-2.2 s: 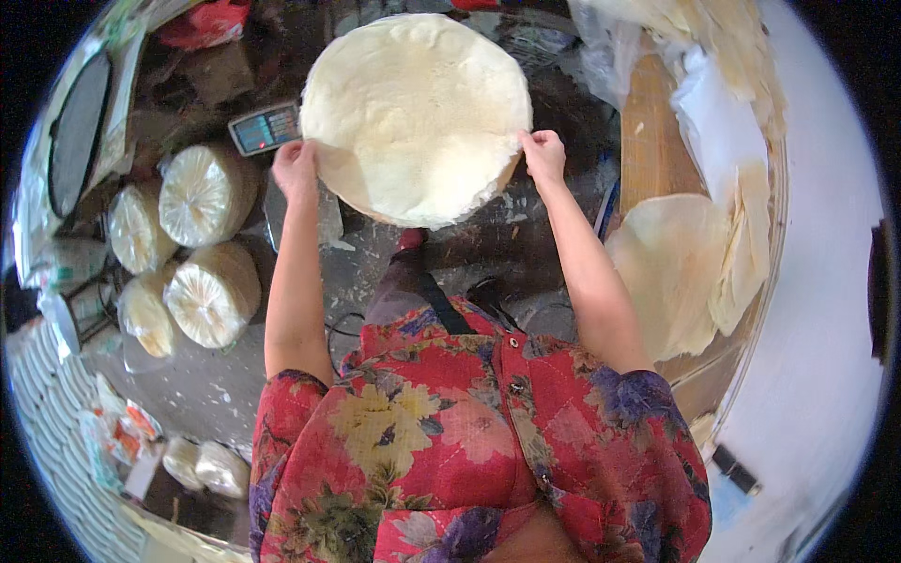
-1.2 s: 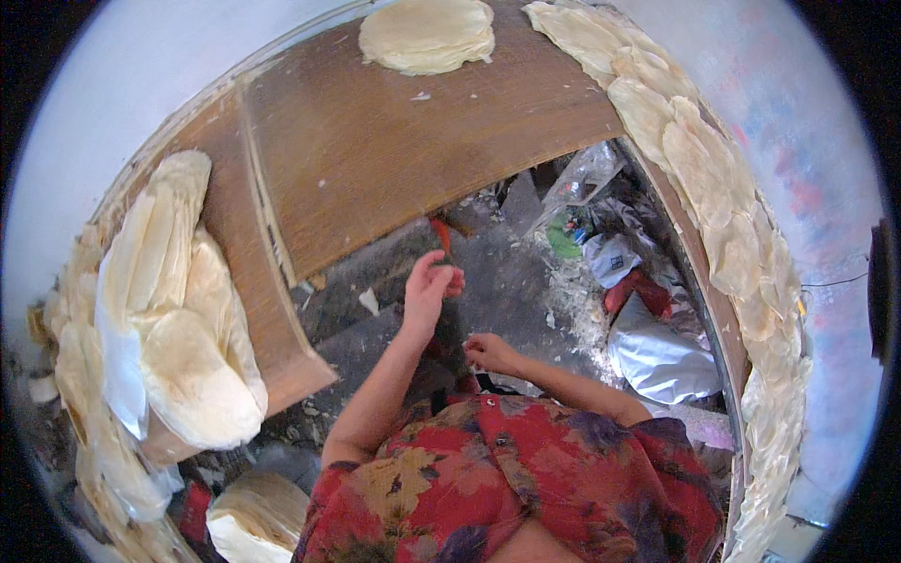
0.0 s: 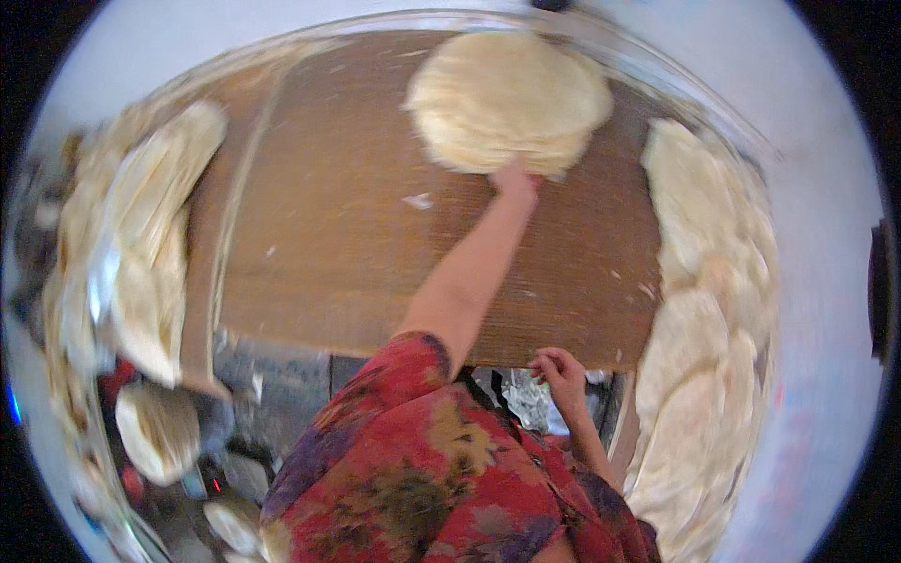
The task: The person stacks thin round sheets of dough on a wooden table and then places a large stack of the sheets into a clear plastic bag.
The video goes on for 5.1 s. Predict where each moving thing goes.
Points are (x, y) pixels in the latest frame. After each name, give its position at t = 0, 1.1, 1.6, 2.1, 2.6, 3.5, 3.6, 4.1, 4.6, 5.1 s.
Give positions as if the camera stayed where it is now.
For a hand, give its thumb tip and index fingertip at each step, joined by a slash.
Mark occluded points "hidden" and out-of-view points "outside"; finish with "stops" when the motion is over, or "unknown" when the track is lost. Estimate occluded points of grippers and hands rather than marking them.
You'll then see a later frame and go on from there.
stack of browned round dough sheets: (507, 101) (276, 312) (268, 315) (275, 315) (287, 301) (295, 293) (291, 303) (282, 308) (285, 308) (272, 319)
left hand: (523, 152)/(511, 148) (240, 388)/(247, 392) (247, 377)/(252, 346) (245, 372)/(247, 341) (285, 361)/(276, 350) (269, 365)/(272, 351) (261, 368)/(266, 352) (259, 367)/(261, 353) (247, 367)/(254, 344) (270, 404)/(270, 394)
right hand: (543, 358)/(538, 355) (308, 383)/(297, 359) (272, 379)/(267, 342) (282, 371)/(277, 339) (297, 310)/(301, 303) (380, 191)/(337, 194) (347, 282)/(316, 251) (278, 357)/(281, 344) (270, 328)/(281, 318) (263, 365)/(257, 354)

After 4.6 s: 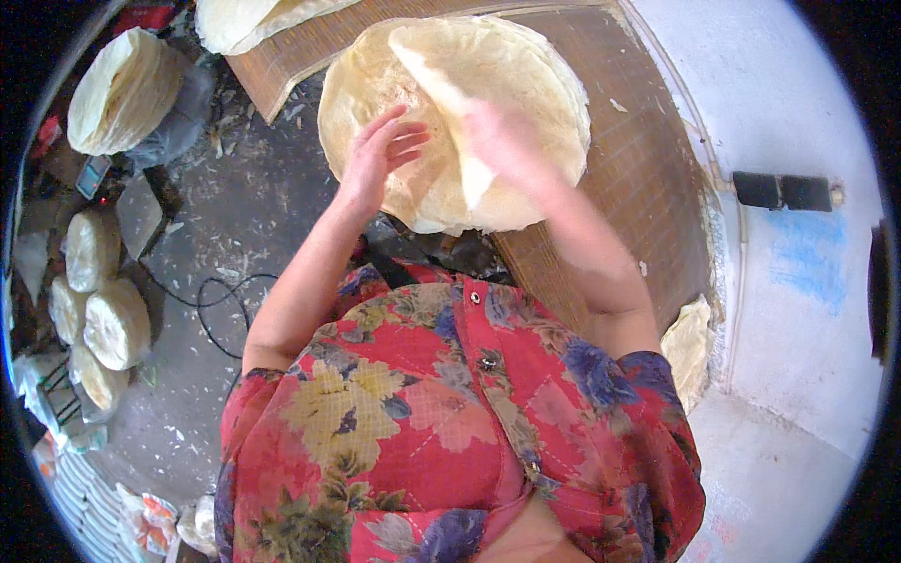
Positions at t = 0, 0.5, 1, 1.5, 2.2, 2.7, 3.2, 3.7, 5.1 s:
stack of browned round dough sheets: (453, 121) (452, 118) (452, 120) (493, 108) (455, 115) (452, 117) (479, 109) (482, 117) (500, 112)
left hand: (393, 120)/(405, 110) (343, 170)/(344, 162) (345, 145)/(346, 127) (415, 116)/(413, 103) (338, 154)/(340, 146) (361, 140)/(346, 126) (491, 143)/(489, 109) (393, 156)/(394, 151) (428, 109)/(422, 98)
right hand: (463, 124)/(472, 129) (439, 141)/(442, 127) (396, 174)/(405, 160) (666, 51)/(671, 49) (525, 190)/(511, 176) (525, 214)/(502, 183) (491, 59)/(482, 48) (721, 54)/(720, 47) (429, 129)/(450, 102)

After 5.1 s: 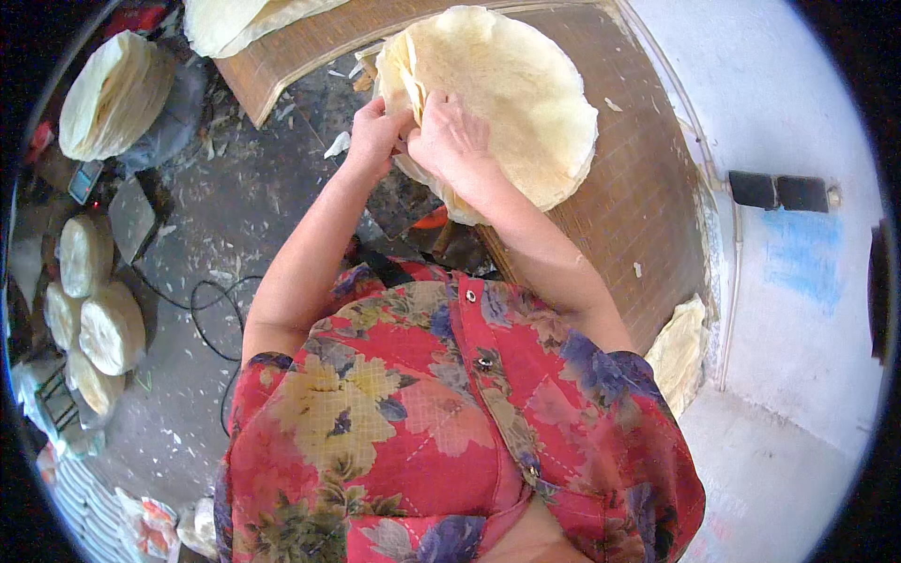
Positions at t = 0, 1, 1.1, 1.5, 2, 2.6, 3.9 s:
stack of browned round dough sheets: (489, 113) (474, 111) (488, 107) (483, 103) (469, 115) (484, 111) (498, 111)
left hand: (415, 111)/(409, 100) (384, 107)/(400, 117) (391, 106)/(407, 118) (398, 107)/(413, 109) (390, 156)/(387, 147) (411, 145)/(412, 142) (430, 165)/(424, 151)
right hand: (416, 133)/(438, 104) (621, 69)/(617, 57) (496, 110)/(499, 99) (439, 144)/(451, 127) (563, 87)/(565, 79) (442, 152)/(453, 130) (524, 116)/(527, 109)

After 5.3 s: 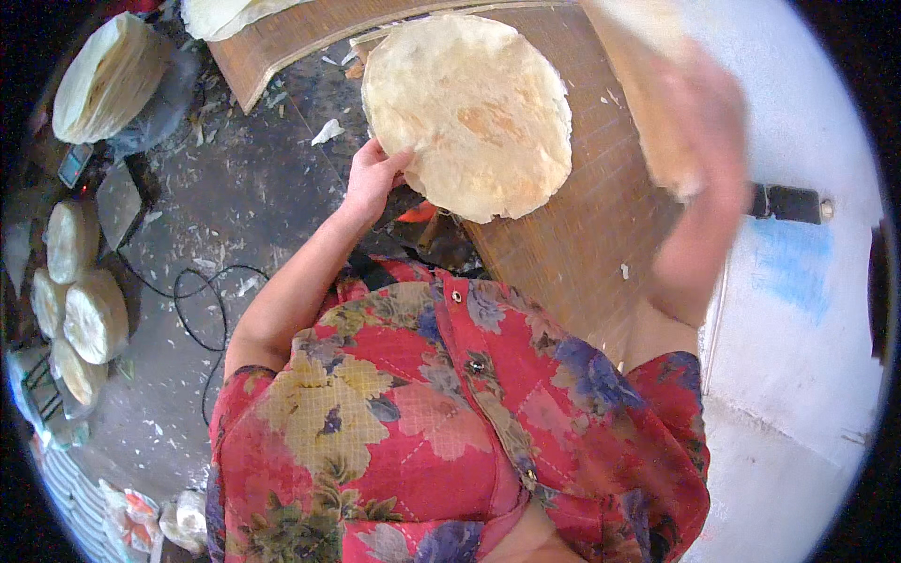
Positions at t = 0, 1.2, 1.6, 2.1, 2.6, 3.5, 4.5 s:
stack of browned round dough sheets: (469, 117) (473, 115) (487, 109) (486, 106) (473, 113) (491, 112) (490, 111)
left hand: (414, 157)/(411, 137) (412, 154)/(411, 143) (406, 138)/(418, 142) (429, 131)/(414, 106) (419, 139)/(410, 111) (391, 142)/(387, 127) (400, 147)/(398, 125)
right hand: (652, 74)/(654, 65) (751, 65)/(749, 57) (458, 143)/(463, 133) (498, 126)/(503, 107) (743, 52)/(742, 39) (418, 196)/(454, 179) (421, 187)/(439, 148)

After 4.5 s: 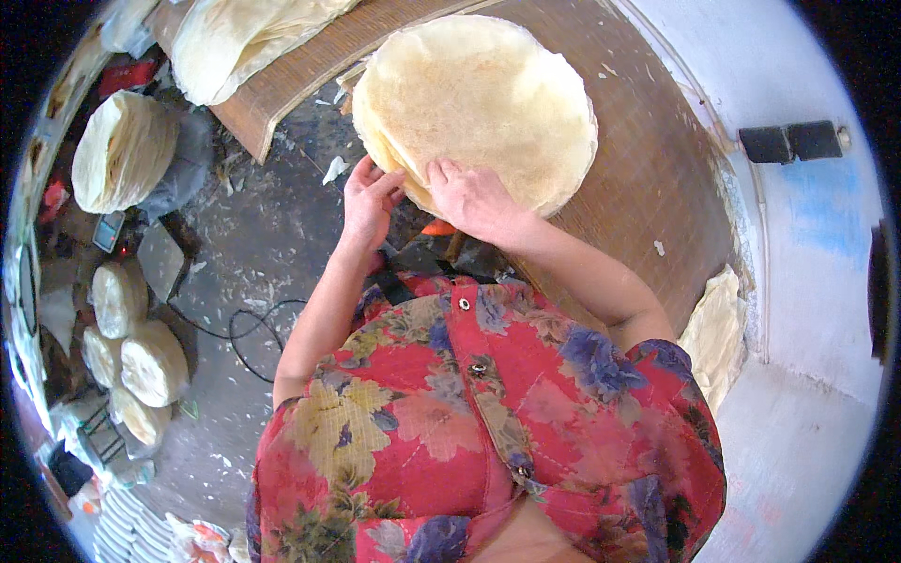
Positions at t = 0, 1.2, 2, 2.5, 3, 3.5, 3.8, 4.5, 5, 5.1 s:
stack of browned round dough sheets: (476, 115) (503, 135) (403, 117) (116, 200) (72, 150) (97, 155) (94, 154) (91, 149) (91, 141) (91, 141)
left hand: (400, 170)/(395, 150) (368, 142)/(424, 135) (336, 168)/(334, 152) (122, 244)/(126, 232) (54, 196)/(58, 193) (92, 199)/(96, 200) (100, 192)/(105, 194) (77, 207)/(80, 218) (75, 182)/(73, 183) (97, 157)/(96, 153)
right hand: (428, 202)/(437, 162) (605, 153)/(590, 143) (569, 121)/(566, 104) (208, 98)/(221, 79) (98, 76)/(104, 72) (125, 101)/(132, 95) (141, 92)/(148, 89) (132, 90)/(146, 88) (151, 79)/(163, 49) (175, 60)/(186, 32)

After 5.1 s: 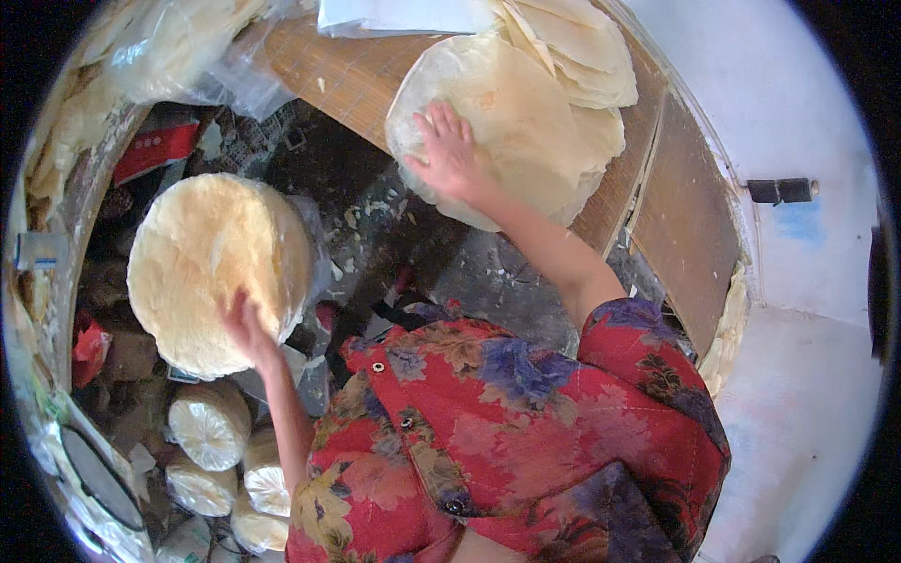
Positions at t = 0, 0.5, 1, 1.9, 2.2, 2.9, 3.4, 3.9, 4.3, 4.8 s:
thin dough sheet with a tan center: (481, 129) (486, 131) (440, 105) (210, 271) (215, 268) (215, 268) (215, 268) (215, 268) hidden hidden
thin pale dough sheet: (577, 42) (577, 42) (577, 42) (577, 42) (577, 42) (553, 17) outside (92, 228) (216, 275) (195, 309)
left hand: (250, 299)/(227, 290) (419, 167)/(413, 166) (336, 181)/(342, 187) (201, 350)/(204, 347) (192, 391)/(185, 389) (291, 336)/(272, 326) (350, 219)/(333, 208) (113, 339)/(114, 325) (222, 354)/(226, 354) (203, 373)/(204, 371)
right hand: (413, 150)/(426, 110) (482, 124)/(494, 99) (425, 14)/(396, 13) (278, 197)/(284, 199) (417, 67)/(422, 67) outside outside unknown

